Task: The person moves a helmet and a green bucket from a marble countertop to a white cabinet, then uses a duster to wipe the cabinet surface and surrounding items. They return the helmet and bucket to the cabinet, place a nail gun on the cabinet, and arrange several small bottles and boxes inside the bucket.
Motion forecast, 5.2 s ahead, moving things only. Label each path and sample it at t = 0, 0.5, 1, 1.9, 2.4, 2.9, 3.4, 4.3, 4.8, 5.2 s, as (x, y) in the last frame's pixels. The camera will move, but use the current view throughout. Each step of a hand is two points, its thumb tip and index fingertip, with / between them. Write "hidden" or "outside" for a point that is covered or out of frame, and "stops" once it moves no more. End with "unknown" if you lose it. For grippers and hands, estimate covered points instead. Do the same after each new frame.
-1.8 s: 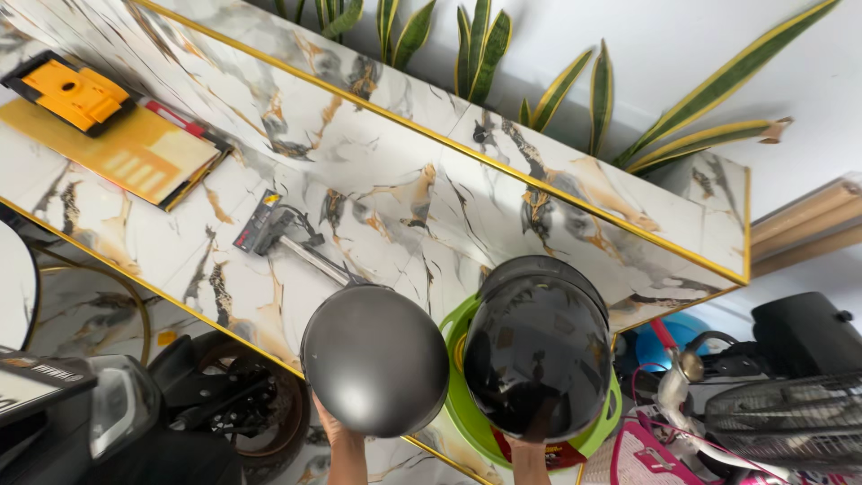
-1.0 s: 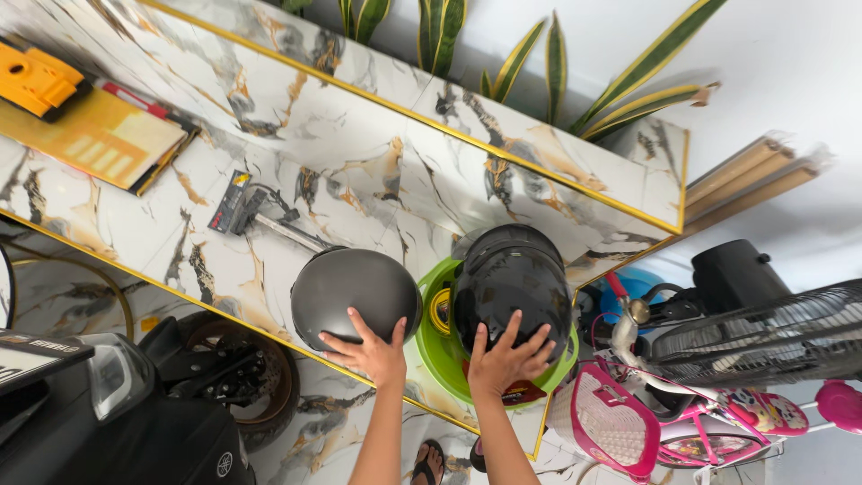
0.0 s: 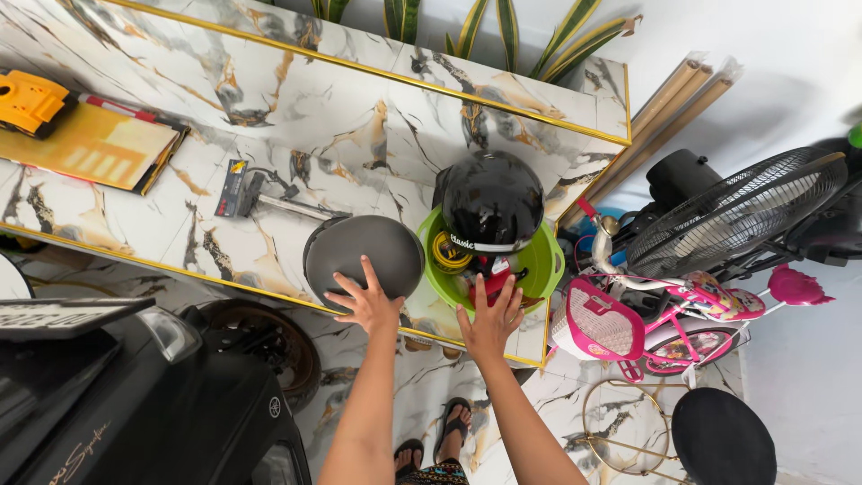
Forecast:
left hand: (405, 303)/(363, 258) (361, 290)/(374, 260) (386, 283)/(402, 248) outside unknown
right hand: (459, 309)/(479, 278) (414, 319)/(424, 282) (417, 305)/(420, 268) outside unknown

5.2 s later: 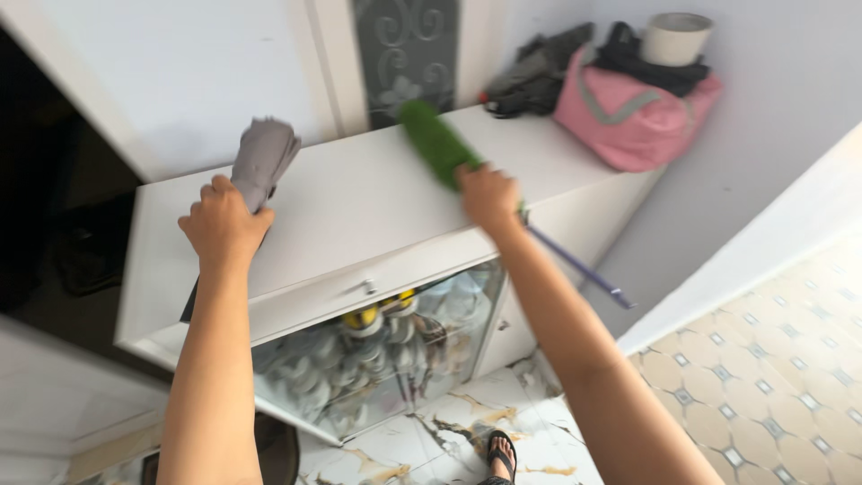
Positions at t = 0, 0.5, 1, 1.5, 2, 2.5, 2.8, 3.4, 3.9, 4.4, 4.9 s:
green duster with purple handle: (444, 151) (466, 157) (443, 147) (441, 145) (445, 141) (442, 135) (466, 152) (430, 127) (512, 139) (586, 168) (640, 106)
grey folded umbrella: (253, 175) (297, 193) stops
black folded umbrella: (528, 98) (528, 98) (528, 98) (528, 98) (528, 98) (547, 90) (527, 81) (246, 168) (311, 130) stops
pink bag with black cloth and tape roll: (633, 110) (633, 110) (633, 110) (633, 110) (633, 110) (633, 110) (633, 110) (633, 110) (633, 110) (633, 110) (573, 112)
left hand: (263, 213)/(219, 188) (463, 104)/(455, 63) (496, 103)/(491, 82) (498, 103)/(494, 91) (538, 109)/(542, 90) (529, 112)/(529, 99) (504, 87)/(504, 77) (233, 203)/(223, 191) (527, 117)/(528, 63) (636, 6)/(578, 7) (580, 26)/(570, 56)
right hand: (469, 192)/(461, 175) (504, 176)/(484, 156) (505, 180)/(506, 172) (509, 176)/(502, 166) (508, 180)/(506, 168) (503, 177)/(495, 147) (502, 179)/(491, 143) (480, 174)/(457, 142) (536, 167)/(523, 148) (632, 202)/(654, 163) (622, 156)/(658, 109)

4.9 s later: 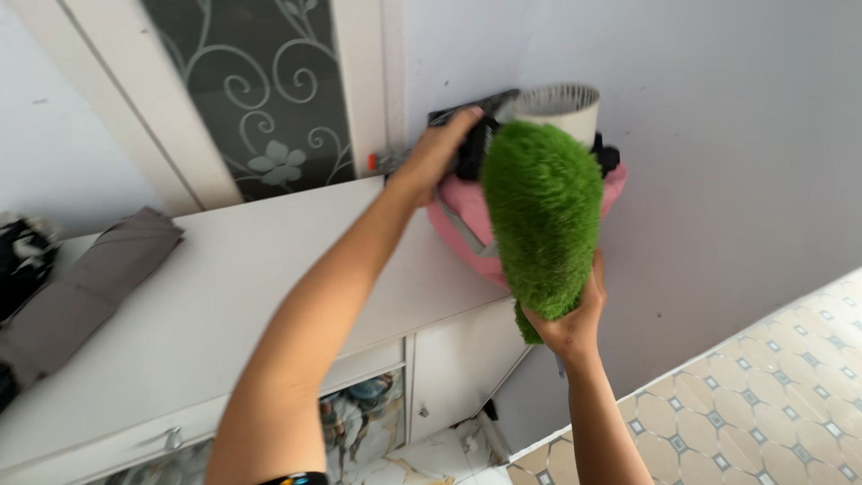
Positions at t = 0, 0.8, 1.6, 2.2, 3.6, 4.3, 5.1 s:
green duster with purple handle: (541, 222) (476, 171) (729, 255) (701, 329) (629, 308) (639, 266) (553, 128)
pink bag with black cloth and tape roll: (471, 209) (237, 269) stops
small grey bottle with orange cap: (389, 162) (389, 162) (536, 247) (556, 481) stops
grey patterned drawstring bag: (482, 110) (482, 110) (482, 110) (482, 110) (504, 78) (536, 184) (501, 208)
left hand: (473, 109)/(477, 133) (222, 64)/(194, 42) (492, 260)/(498, 241) (576, 383)/(590, 375) (489, 29)/(492, 27) (535, 235)/(526, 198) (538, 237)/(534, 193)
right hand: (515, 286)/(562, 232) (475, 278)/(487, 237) (665, 342)/(697, 320) (669, 397)/(718, 370) (654, 372)/(645, 339) (672, 348)/(688, 298) (568, 197)/(584, 147)

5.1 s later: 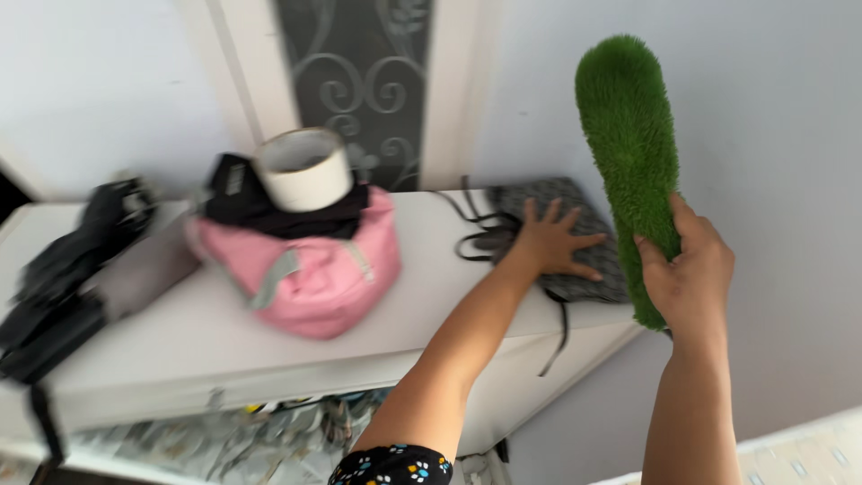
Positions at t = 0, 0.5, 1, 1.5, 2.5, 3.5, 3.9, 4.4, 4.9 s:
green duster with purple handle: (633, 168) (420, 255) (392, 214) stops
grey folded umbrella: (135, 276) (135, 276) (135, 276) (135, 276) (135, 276) (469, 42) (612, 29) (621, 68) (619, 67)
black folded umbrella: (78, 256) (78, 256) (78, 256) (78, 256) (84, 225) (416, 27) (548, 53) (568, 94) (566, 80)
pink bag with black cloth and tape roll: (303, 256) (303, 256) (308, 257) (557, 173) (561, 218) stops
grey patterned drawstring bag: (559, 240) (496, 231) stops
left hand: (594, 274)/(596, 230) (254, 219)/(234, 220) (224, 202)/(216, 202) (507, 88)/(464, 94) (153, 240)/(55, 211) (466, 58)/outside (558, 115)/(523, 75) (572, 150)/(540, 111) (572, 118)/(544, 98)
right hand: (638, 239)/(664, 192) (406, 217)/(409, 173) (379, 188)/(382, 176) (674, 143)/(659, 131) (292, 265)/(297, 248) (487, 33)/outside (573, 93)/(614, 61) (593, 120)/(615, 107) (610, 106)/(639, 98)

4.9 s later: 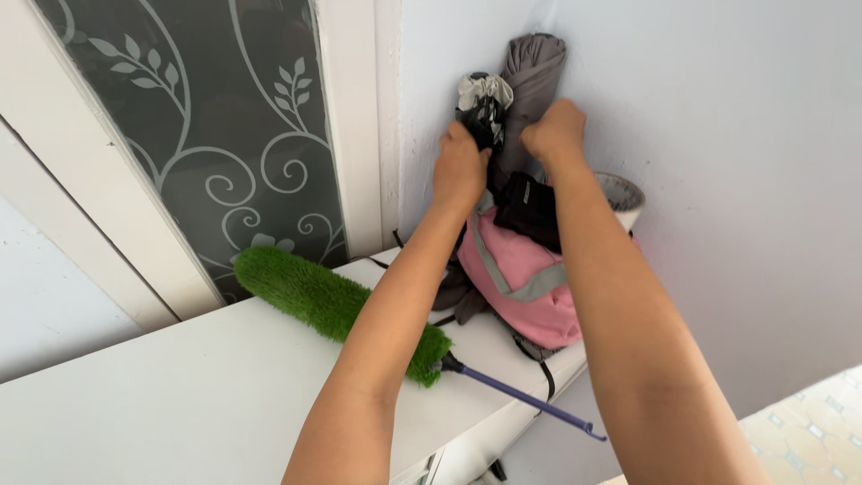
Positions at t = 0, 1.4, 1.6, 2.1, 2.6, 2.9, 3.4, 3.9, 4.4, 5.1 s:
green duster with purple handle: (334, 310) (534, 323) (429, 351) (158, 396) outside hidden hidden hidden hidden hidden
grey folded umbrella: (525, 101) (521, 162) stops
black folded umbrella: (481, 124) (473, 156) stops
left hand: (492, 155)/(459, 139) (444, 325)/(420, 294) (457, 379)/(416, 334) outside unknown
right hand: (522, 135)/(545, 123) outside/(628, 433) (512, 480)/(541, 404) (229, 460)/(224, 434) outside unknown

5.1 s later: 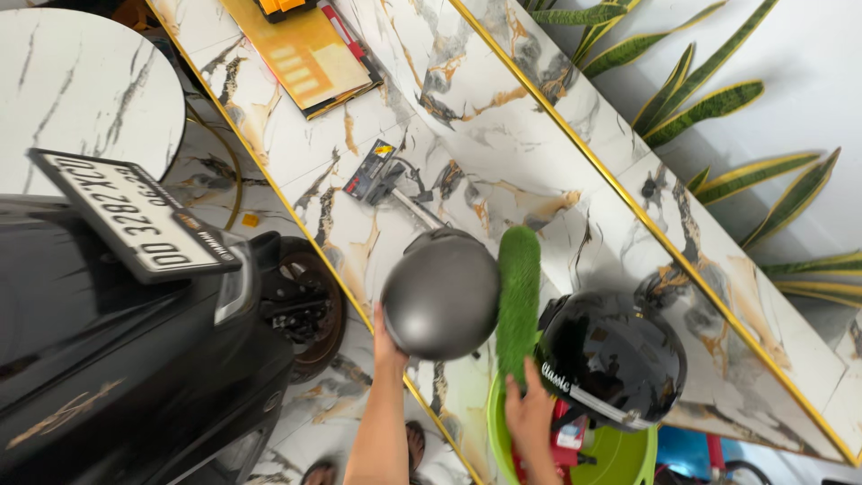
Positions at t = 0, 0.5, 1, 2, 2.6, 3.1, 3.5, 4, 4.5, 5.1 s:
matte grey helmet: (440, 295) (425, 339) outside hidden hidden hidden hidden hidden hidden hidden
green duster with purple handle: (519, 303) (383, 348) outside hidden hidden hidden hidden hidden hidden outside
left hand: (376, 307)/(397, 305) (343, 322)/(350, 350) (331, 389)/(376, 410) unknown
right hand: (512, 378)/(529, 357) (482, 473)/(471, 427) outside unknown

